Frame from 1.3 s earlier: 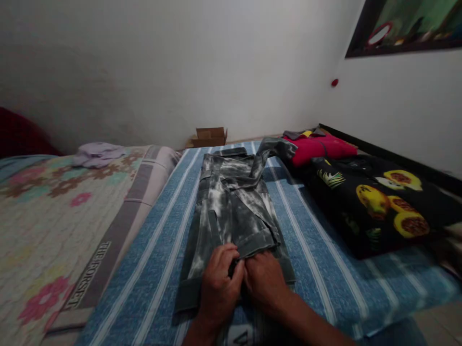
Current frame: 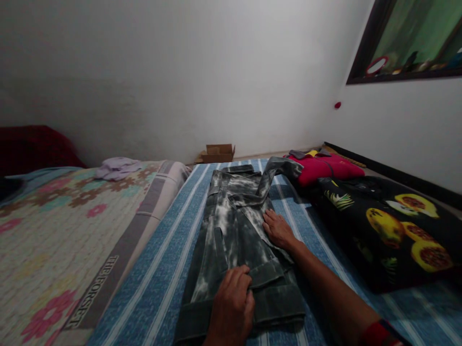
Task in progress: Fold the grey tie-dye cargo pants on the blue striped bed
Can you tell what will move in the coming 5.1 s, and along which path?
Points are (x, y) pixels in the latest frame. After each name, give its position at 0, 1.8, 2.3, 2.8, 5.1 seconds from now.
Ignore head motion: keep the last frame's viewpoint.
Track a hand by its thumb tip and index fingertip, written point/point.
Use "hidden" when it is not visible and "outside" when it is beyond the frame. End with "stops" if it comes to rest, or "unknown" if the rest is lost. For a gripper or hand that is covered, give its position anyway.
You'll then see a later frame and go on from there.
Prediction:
grey tie-dye cargo pants: (240, 231) (233, 217) (235, 218) (235, 214) (242, 216)
right hand: (263, 223)/(261, 216) (253, 203)/(251, 197) (260, 200)/(257, 192) (256, 201)/(253, 195) (265, 180)/(268, 187)

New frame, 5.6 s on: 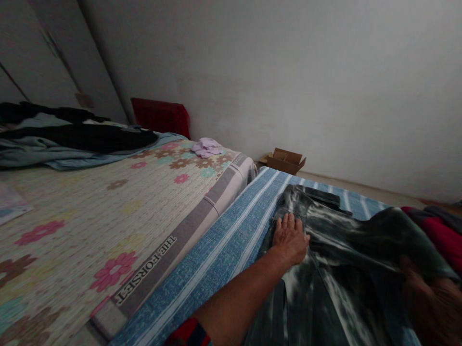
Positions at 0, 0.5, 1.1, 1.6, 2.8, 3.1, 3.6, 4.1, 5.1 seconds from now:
grey tie-dye cargo pants: (318, 269) (319, 267) (315, 266) (313, 260) (310, 255) (308, 255) (307, 251) (300, 238) (297, 238)
left hand: (309, 235)/(298, 221) (312, 233)/(301, 219) (303, 231)/(293, 216) (305, 212)/(296, 204) (305, 212)/(296, 203) (299, 212)/(295, 202) (306, 213)/(294, 203) (293, 198)/(292, 190) (285, 189)/(287, 189)

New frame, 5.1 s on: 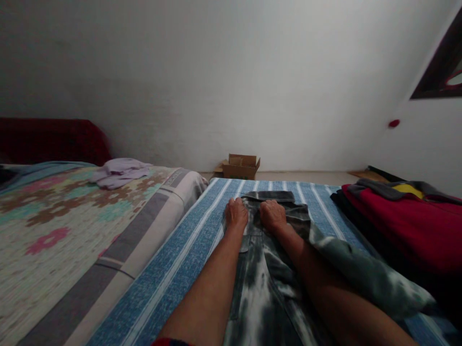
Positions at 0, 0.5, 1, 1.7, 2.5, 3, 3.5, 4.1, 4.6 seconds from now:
grey tie-dye cargo pants: (266, 264) (264, 262) (265, 264) (263, 264) (262, 270) (268, 276) (289, 329) outside outside
left hand: (239, 206)/(243, 204) (238, 198)/(234, 190) (236, 200)/(235, 195) (228, 194)/(228, 190) (229, 201)/(235, 198) (256, 219)/(249, 209) (262, 298)/(255, 276) unknown
right hand: (262, 208)/(262, 211) (262, 206)/(261, 209) (260, 207)/(262, 209) (261, 207)/(262, 209) (260, 205)/(262, 207) (259, 233)/(262, 235) (298, 309)/(294, 300) unknown

